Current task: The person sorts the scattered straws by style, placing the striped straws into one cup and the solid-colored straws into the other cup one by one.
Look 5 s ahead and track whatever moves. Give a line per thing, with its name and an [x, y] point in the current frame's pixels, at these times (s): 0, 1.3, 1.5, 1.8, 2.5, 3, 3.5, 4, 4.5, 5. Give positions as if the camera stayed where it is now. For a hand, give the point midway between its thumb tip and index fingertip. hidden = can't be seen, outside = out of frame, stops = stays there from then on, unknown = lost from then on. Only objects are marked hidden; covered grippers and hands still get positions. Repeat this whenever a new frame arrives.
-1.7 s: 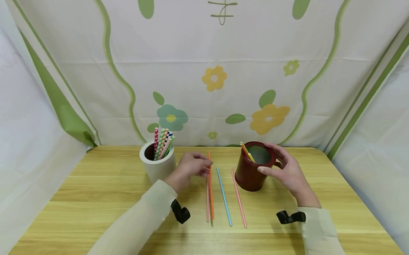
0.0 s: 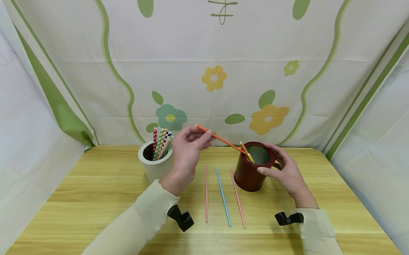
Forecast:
orange straw: [222, 140] [234, 148] [238, 150] [243, 154] [241, 150] [243, 150] [244, 152] stops
left hand: [210, 131] [227, 147] [231, 148] [234, 152] [242, 154] [245, 155] [242, 155] [227, 159] [209, 177] [203, 177]

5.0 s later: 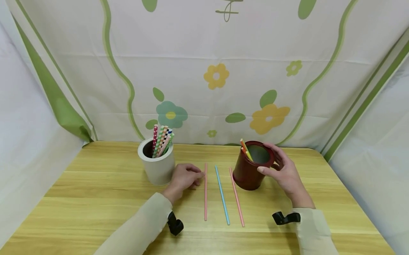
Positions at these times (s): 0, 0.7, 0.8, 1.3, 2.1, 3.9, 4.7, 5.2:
pink straw: [206, 192] [206, 191] [205, 191] [202, 191] [201, 188] [218, 141] [220, 130] [227, 135]
left hand: [203, 175] [206, 176] [206, 177] [205, 178] [201, 170] [209, 124] [210, 119] [221, 126]

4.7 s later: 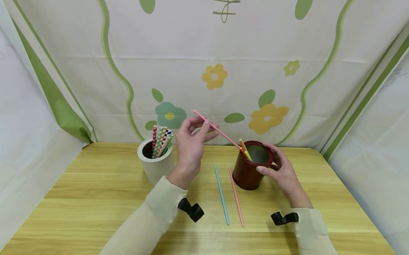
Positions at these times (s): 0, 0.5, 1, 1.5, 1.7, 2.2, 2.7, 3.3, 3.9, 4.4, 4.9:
pink straw: [218, 130] [225, 135] [230, 140] [235, 143] [237, 146] [240, 148] [242, 152] stops
left hand: [208, 119] [219, 127] [226, 136] [232, 142] [236, 145] [240, 150] [240, 152] [232, 161] [221, 172] [217, 178] [218, 180]

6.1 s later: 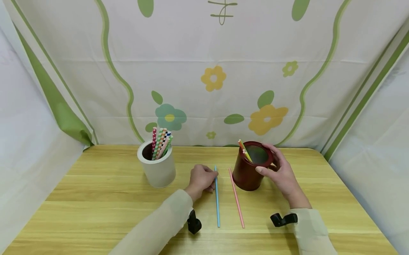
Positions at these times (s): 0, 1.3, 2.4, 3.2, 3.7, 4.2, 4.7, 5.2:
blue straw: [217, 196] [217, 148] [220, 128] [228, 132] [233, 137] [238, 145] [240, 146] [242, 151]
left hand: [217, 176] [205, 127] [208, 111] [221, 120] [226, 127] [232, 141] [235, 144] [240, 151]

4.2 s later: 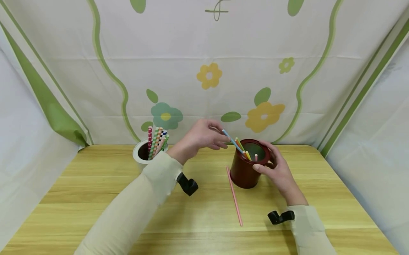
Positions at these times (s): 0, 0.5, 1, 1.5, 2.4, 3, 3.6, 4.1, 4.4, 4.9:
blue straw: [235, 143] [237, 144] [239, 149] stops
left hand: [228, 139] [232, 143] [237, 149] [239, 153] [233, 157] [229, 178] [230, 181] [227, 180] [228, 180] [228, 176]

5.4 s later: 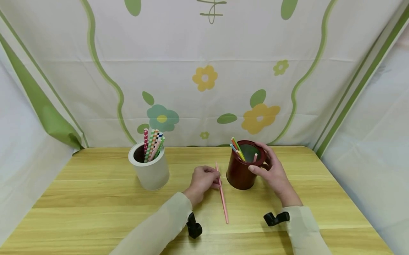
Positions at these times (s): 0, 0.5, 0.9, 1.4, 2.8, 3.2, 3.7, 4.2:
pink straw: [222, 193] [215, 175] [213, 161] [212, 142] [231, 144] [234, 148] [236, 148] hidden
left hand: [219, 175] [209, 158] [206, 144] [203, 130] [229, 141] [233, 147] [238, 151] unknown

